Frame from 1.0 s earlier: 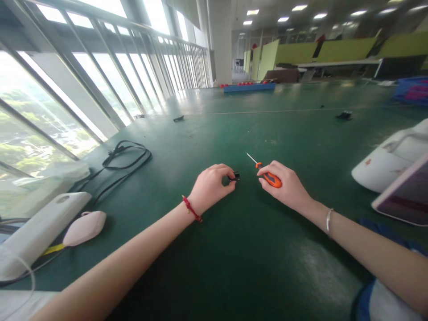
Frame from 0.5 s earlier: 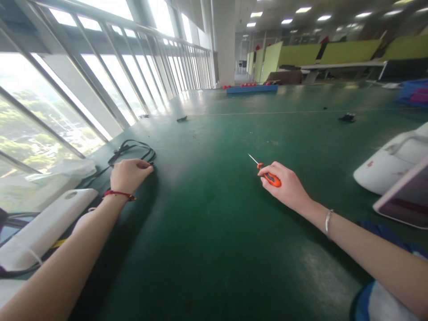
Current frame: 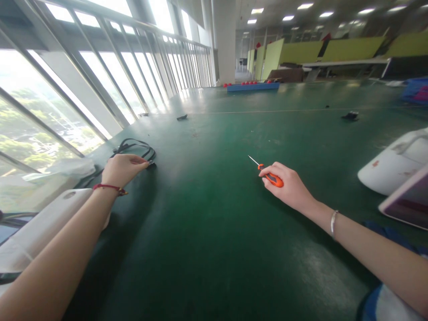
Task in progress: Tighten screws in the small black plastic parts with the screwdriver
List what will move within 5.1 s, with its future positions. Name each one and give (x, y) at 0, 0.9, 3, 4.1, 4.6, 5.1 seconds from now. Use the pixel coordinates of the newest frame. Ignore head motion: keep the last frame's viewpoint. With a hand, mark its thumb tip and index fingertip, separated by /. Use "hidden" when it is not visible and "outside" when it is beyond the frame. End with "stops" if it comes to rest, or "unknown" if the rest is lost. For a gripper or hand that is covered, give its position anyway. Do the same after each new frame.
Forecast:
orange and black screwdriver: (267, 174) (267, 174) (299, 282) (290, 191) (288, 192) (263, 142)
small black plastic part: (151, 165) (151, 165) (213, 170) (243, 173) (242, 173) (246, 175)
left hand: (150, 165)/(145, 164) (150, 165)/(145, 165) (212, 172)/(214, 171) (244, 175)/(248, 174) stops
right hand: (264, 181)/(260, 179) (264, 181)/(260, 180) (279, 312)/(275, 302) (279, 192)/(282, 190) (278, 195)/(280, 192) (260, 132)/(264, 128)

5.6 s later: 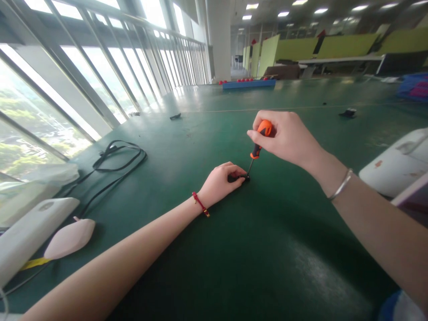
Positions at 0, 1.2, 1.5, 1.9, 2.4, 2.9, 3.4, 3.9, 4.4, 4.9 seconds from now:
orange and black screwdriver: (258, 145) (263, 146) (267, 149) (264, 149) stops
right hand: (249, 135)/(259, 137) (258, 127)/(268, 138) (260, 128)/(268, 141) (260, 133)/(262, 140) (257, 131)/(267, 141) (261, 137)/(259, 128) (258, 131)/(267, 143) (261, 138)/(259, 129) (254, 129)/(266, 140) (259, 136)/(260, 134)

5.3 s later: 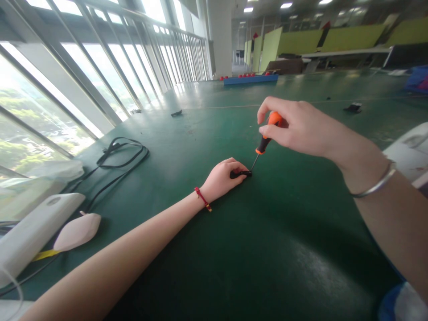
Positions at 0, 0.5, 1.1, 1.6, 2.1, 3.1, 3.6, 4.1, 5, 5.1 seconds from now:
left hand: (244, 177)/(249, 175) (244, 177)/(249, 175) (244, 177)/(249, 175) (244, 177)/(249, 175) (243, 177)/(248, 174) (242, 175)/(247, 173) (246, 175)/(248, 175) (179, 122)/(207, 122) (241, 179)/(247, 171) (245, 181)/(246, 174)
right hand: (260, 130)/(264, 127) (260, 133)/(260, 128) (260, 134)/(261, 125) (259, 132)/(264, 132) (254, 132)/(265, 133) (258, 126)/(268, 132) (260, 131)/(262, 130) (261, 125)/(262, 124) (259, 123)/(271, 135) (262, 132)/(263, 127)

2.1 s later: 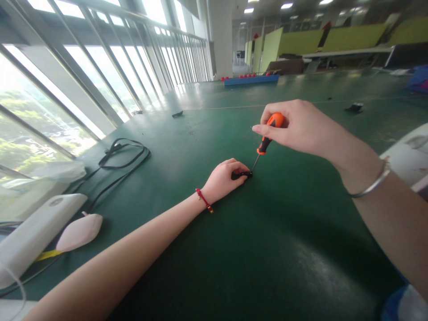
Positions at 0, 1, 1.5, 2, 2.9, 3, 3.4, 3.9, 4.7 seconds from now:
left hand: (244, 178)/(250, 174) (243, 176)/(248, 174) (247, 176)/(249, 175) (180, 122)/(208, 123) (243, 180)/(248, 171) (246, 182)/(247, 174) (246, 176)/(249, 174) (244, 177)/(250, 174) (245, 173)/(249, 174)
right hand: (255, 133)/(266, 134) (260, 126)/(269, 132) (261, 132)/(263, 130) (262, 126)/(263, 124) (260, 124)/(273, 136) (263, 132)/(265, 128) (260, 132)/(262, 128) (259, 127)/(266, 139) (261, 134)/(261, 134)

